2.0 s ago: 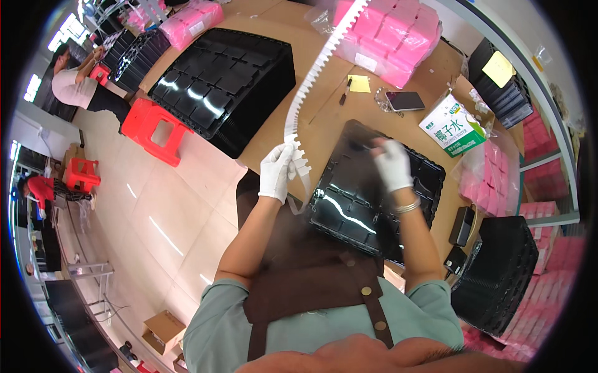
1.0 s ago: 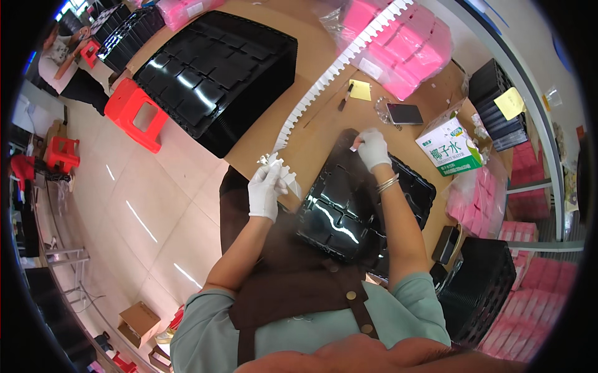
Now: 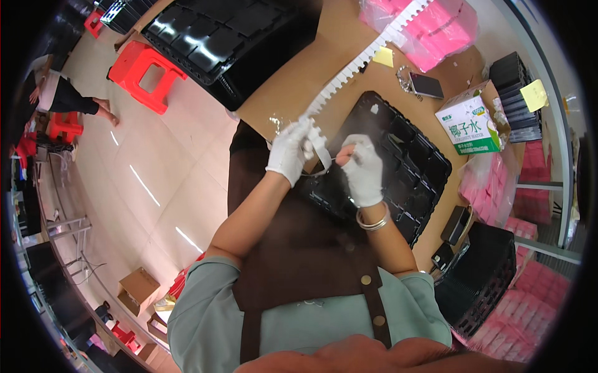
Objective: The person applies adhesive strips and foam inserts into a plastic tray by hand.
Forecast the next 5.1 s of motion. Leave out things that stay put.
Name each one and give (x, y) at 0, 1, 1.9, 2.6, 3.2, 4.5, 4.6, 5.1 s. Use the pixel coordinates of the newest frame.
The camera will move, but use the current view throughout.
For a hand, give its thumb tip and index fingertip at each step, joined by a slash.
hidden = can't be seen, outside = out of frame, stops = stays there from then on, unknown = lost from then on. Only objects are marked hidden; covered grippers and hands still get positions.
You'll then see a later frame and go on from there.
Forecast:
long white strip of adhesive tabs: (350, 70) (365, 73) (368, 78) (335, 86) (342, 89) stops
small white adhesive tab: hidden (338, 165) (440, 169) stops
left hand: (308, 122)/(313, 124) (320, 131)/(325, 136) (345, 149)/(345, 157) (326, 147)/(325, 154) (331, 153)/(328, 161) (331, 157)/(329, 162) stops
right hand: (339, 161)/(342, 159) (349, 171)/(350, 170) (384, 165)/(390, 155) (409, 231)/(410, 230) (405, 234)/(407, 234) (404, 244)/(405, 241) (404, 246)/(404, 244) (406, 241)/(406, 240)

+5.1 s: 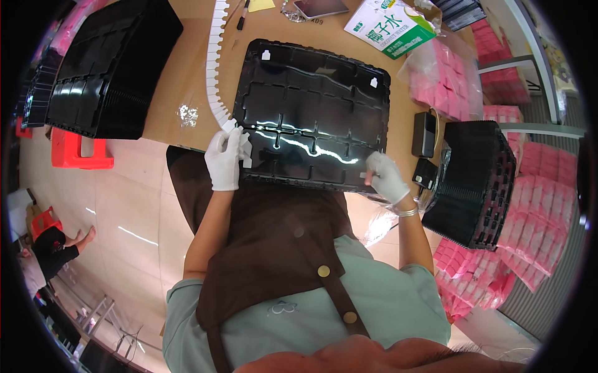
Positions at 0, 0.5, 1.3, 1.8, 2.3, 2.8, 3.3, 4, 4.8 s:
long white strip of adhesive tabs: (213, 61) (214, 64) (217, 48) (201, 39) (200, 45) (221, 37) (223, 36) (232, 23) (232, 23)
left hand: (238, 131)/(241, 136) (240, 133)/(242, 137) (217, 127)/(222, 131) (204, 132)/(210, 132) (213, 136)/(217, 137) (216, 136)/(219, 137) (216, 135)/(219, 137) (239, 143)/(234, 129) (231, 126)/(228, 117)
right hand: (374, 174)/(372, 173) (367, 171)/(371, 167) (388, 98)/(385, 95) (380, 83)/(377, 84) (379, 76)/(378, 76) (279, 57)/(279, 58) (284, 51)/(280, 52) (264, 157)/(259, 154) (434, 8)/(431, 1)

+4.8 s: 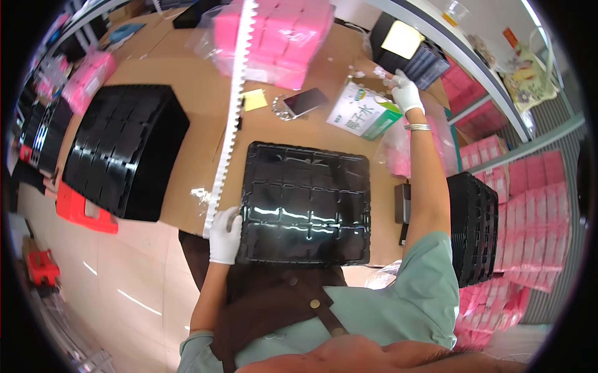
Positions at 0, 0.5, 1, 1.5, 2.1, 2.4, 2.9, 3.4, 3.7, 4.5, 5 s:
pink foam insert sheet: hidden hidden (381, 143) (309, 184) (308, 199) stops
left hand: (237, 219)/(234, 211) (252, 186)/(252, 178) (331, 173)/(345, 180) (262, 184)/(265, 186) (258, 231)/(239, 203) (257, 232)/(243, 206) (267, 220)/(256, 198) (286, 182)/(280, 159) (273, 171)/(264, 154) (265, 236)/(272, 219) (252, 258)/(256, 252)
right hand: (397, 82)/(394, 75) (403, 160)/(402, 158) (370, 176)/(366, 175) (352, 204)/(359, 196) (354, 219)/(359, 216) (355, 221)/(360, 217) (363, 204)/(377, 190) (333, 179)/(351, 159) (331, 191)/(350, 166) (348, 236)/(347, 217) (359, 253)/(357, 247)

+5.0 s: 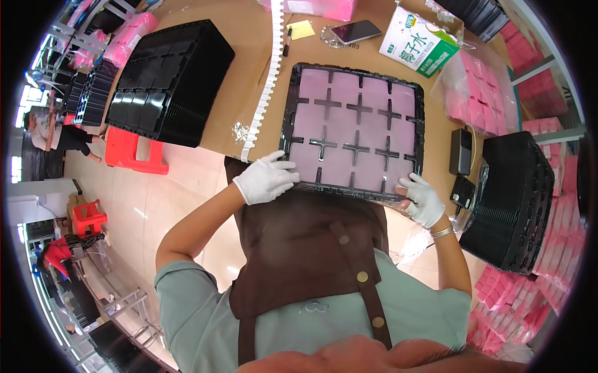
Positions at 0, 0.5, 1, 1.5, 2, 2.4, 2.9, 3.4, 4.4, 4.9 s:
long white strip of adhesive tabs: (271, 82) (271, 82) (271, 82) (271, 82) (271, 82) (271, 82) (271, 82) (271, 82) (265, 33) (242, 47)
black plastic tray: (354, 131) (353, 133) (355, 130) (213, 54) (144, 81) (147, 80) (149, 78) (145, 83) (153, 81) (153, 81)
pink foam insert sheet: (354, 131) (353, 133) (356, 130) (212, 55) hidden hidden hidden hidden hidden hidden
left hand: (290, 183)/(296, 178) (300, 174)/(273, 140) (297, 167)/(276, 140) (141, 179)/(139, 171) (163, 110)/(163, 105) (174, 106)/(174, 98) (188, 100)/(182, 92) (188, 104)/(181, 96) (266, 141)/(255, 135) (251, 158)/(258, 157)
right hand: (406, 198)/(405, 192) (403, 183)/(422, 169) (402, 180)/(427, 165) (411, 162)/(436, 127) (351, 169)/(350, 156) (338, 158)/(336, 147) (306, 141)/(300, 134) (304, 142)/(299, 136) (323, 158)/(321, 151) (284, 155)/(282, 149)

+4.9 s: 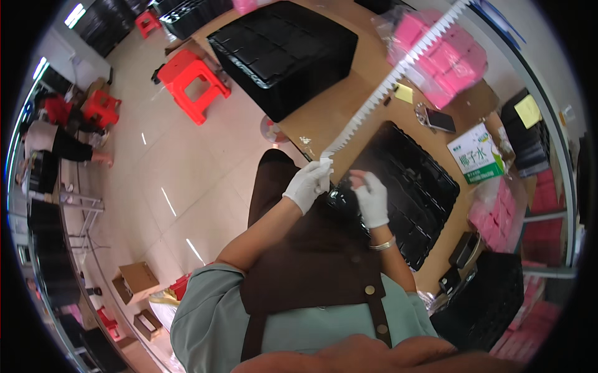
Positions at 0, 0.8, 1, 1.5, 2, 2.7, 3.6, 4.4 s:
long white strip of adhesive tabs: (388, 84) (369, 101) (370, 99) (364, 96) (358, 108) (333, 106) (359, 98) (367, 108)
small white adhesive tab: hidden hidden (355, 183) (391, 143) (395, 136) stops
small white adhesive tab: hidden hidden hidden hidden (347, 176) (347, 208) hidden (353, 201)
left hand: (327, 165)/(331, 168) (350, 166)/(352, 171) (342, 158)/(346, 160) (327, 154)/(331, 159) (345, 159)/(348, 166) (330, 156)/(331, 159) (355, 160)/(355, 165) (370, 173)/(368, 180)
right hand: (354, 180)/(354, 174) (358, 185)/(359, 185) (364, 185)/(366, 180) (395, 140)/(400, 133) (351, 179)/(351, 177) (352, 203)/(357, 197) (447, 196)/(448, 195) (370, 192)/(372, 190)

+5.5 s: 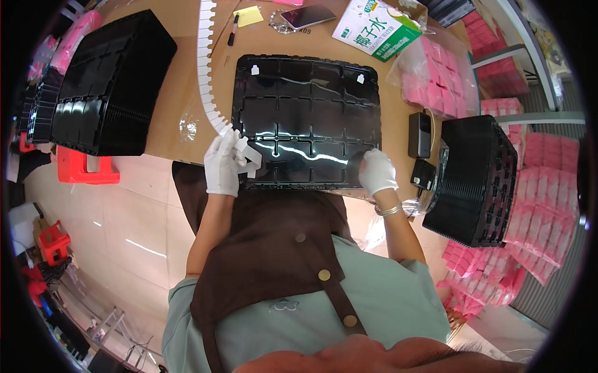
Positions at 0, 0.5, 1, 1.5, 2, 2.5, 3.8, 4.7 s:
long white strip of adhesive tabs: (204, 67) (195, 74) (199, 72) (196, 74) (193, 63) (193, 49) (182, 18) (174, 60)
left hand: (229, 130)/(238, 132) (222, 134)/(229, 137) (226, 135)/(233, 141) (222, 136)/(229, 140) (214, 139)/(218, 141) (210, 144)/(214, 145) (192, 144)/(198, 145) (190, 140)/(195, 139)
right hand: (367, 168)/(367, 166) (372, 169)/(371, 169) (370, 171)/(372, 170) (371, 167)/(371, 165) (374, 108)/(370, 106) (370, 80)/(367, 79) (277, 64)/(275, 64) (271, 147)/(266, 146)

